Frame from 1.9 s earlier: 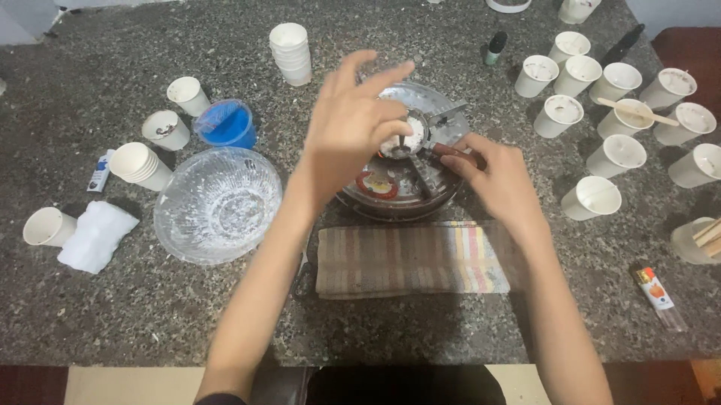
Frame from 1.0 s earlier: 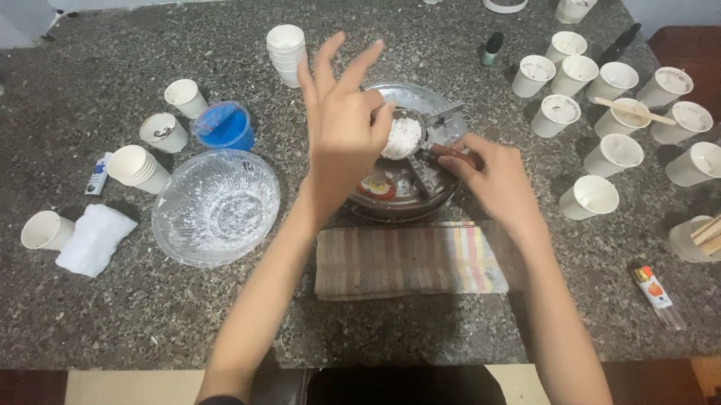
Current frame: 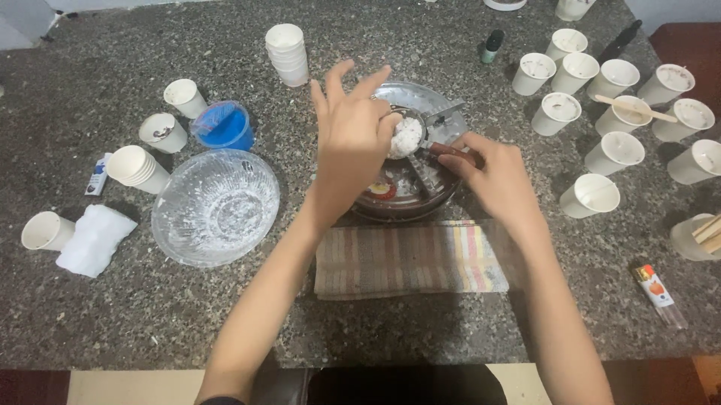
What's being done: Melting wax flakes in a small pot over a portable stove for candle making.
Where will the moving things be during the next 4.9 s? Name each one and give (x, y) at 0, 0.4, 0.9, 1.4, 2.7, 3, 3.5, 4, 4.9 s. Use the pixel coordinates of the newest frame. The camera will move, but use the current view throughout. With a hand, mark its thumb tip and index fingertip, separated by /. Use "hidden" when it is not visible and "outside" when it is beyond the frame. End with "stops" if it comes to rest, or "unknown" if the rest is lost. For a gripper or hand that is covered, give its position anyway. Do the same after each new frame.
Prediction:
small metal spoon: (393, 121) (374, 106) (392, 127) (389, 128) (409, 133) (404, 129) (409, 132) (402, 127) (397, 121)
left hand: (393, 112)/(387, 140) (386, 104)/(383, 135) (390, 111)/(385, 137) (394, 99)/(381, 126) (409, 118)/(397, 135) (406, 107)/(391, 134) (411, 112)/(394, 137) (398, 113)/(389, 131) (398, 104)/(392, 124)

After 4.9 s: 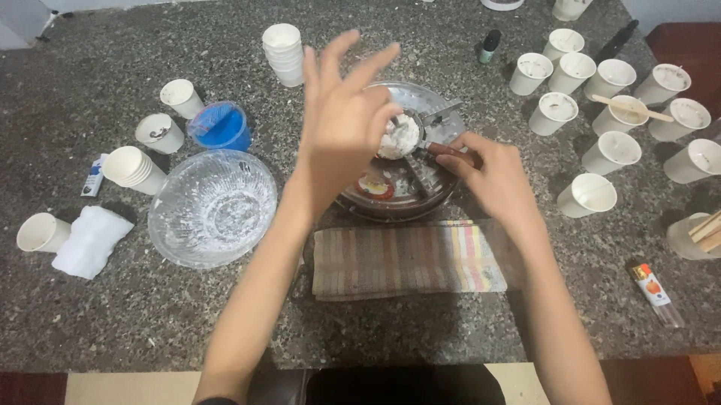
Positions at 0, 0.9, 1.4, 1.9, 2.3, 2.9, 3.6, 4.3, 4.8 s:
small metal spoon: (394, 120) (391, 123) (398, 135) (397, 126) (391, 117) (397, 127) (403, 140) (393, 138) (377, 111)
left hand: (395, 103)/(389, 124) (391, 103)/(378, 125) (398, 119)/(392, 138) (398, 107)/(390, 130) (392, 95)/(382, 120) (398, 103)/(395, 127) (408, 117)/(398, 137) (398, 113)/(388, 132) (378, 83)/(363, 104)

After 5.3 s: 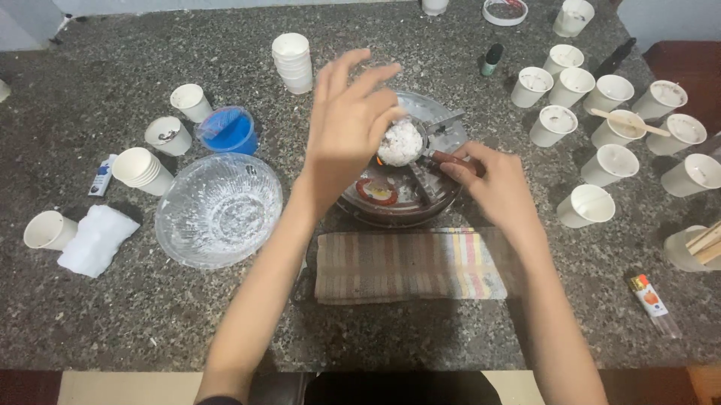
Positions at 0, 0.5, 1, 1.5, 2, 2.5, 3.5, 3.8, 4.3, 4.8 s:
small metal spoon: (394, 123) (394, 121) (395, 130) (396, 124) (401, 138) (399, 139) (395, 135) (401, 143) (395, 133) (395, 135)
left hand: (406, 107)/(396, 112) (400, 109)/(389, 112) (403, 116)/(393, 131) (403, 109)/(385, 120) (407, 121)/(394, 142) (404, 120)/(394, 139) (396, 106)/(376, 137) (413, 124)/(395, 141) (395, 103)/(391, 128) (395, 108)/(379, 137)

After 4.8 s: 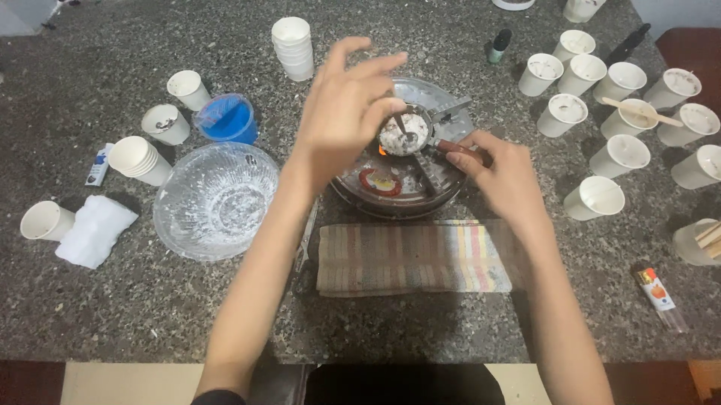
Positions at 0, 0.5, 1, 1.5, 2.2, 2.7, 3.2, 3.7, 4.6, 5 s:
small metal spoon: (400, 124) (384, 104) (382, 105) (381, 114) (394, 119) (399, 118) (394, 114) (406, 121) (395, 117) (386, 116)
left hand: (400, 94)/(383, 126) (390, 84)/(371, 111) (380, 83)/(349, 118) (383, 89)/(366, 117) (399, 92)/(380, 122) (401, 89)/(375, 124) (397, 94)/(385, 123) (406, 109)/(389, 139) (400, 100)/(371, 129) (385, 92)/(372, 118)

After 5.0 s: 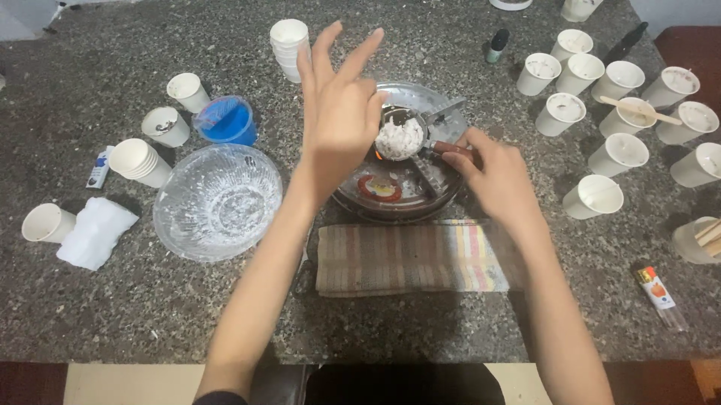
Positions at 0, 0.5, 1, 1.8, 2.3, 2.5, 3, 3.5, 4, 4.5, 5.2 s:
small metal spoon: (382, 117) (379, 119) (382, 110) (368, 108) (373, 113) (374, 113) (374, 112) (372, 109) (380, 114) (377, 114) (384, 119)
left hand: (380, 93)/(369, 119) (366, 95)/(368, 122) (385, 87)/(365, 114) (377, 110)/(375, 118) (373, 99)/(370, 115) (376, 99)/(371, 112) (377, 94)/(369, 112) (373, 107)/(379, 108) (386, 107)/(389, 111) (356, 94)/(365, 102) (377, 112)/(377, 110)

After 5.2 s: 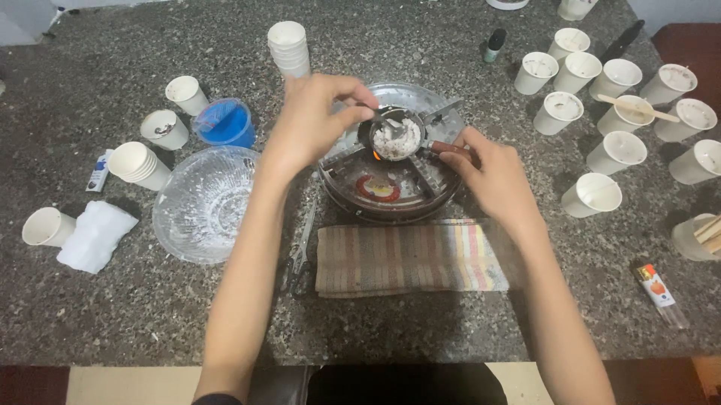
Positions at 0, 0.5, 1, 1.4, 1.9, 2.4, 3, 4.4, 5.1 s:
small metal spoon: (383, 119) (389, 122) (385, 106) (400, 117) (407, 124) (404, 129) (398, 135) (394, 139) (405, 134)
left hand: (376, 112)/(376, 110) (402, 100)/(387, 110) (391, 86)/(387, 101) (400, 105)/(405, 123) (411, 107)/(411, 132) (410, 108)/(389, 137) (404, 116)/(389, 136) (400, 120)/(384, 135) (412, 114)/(405, 110)

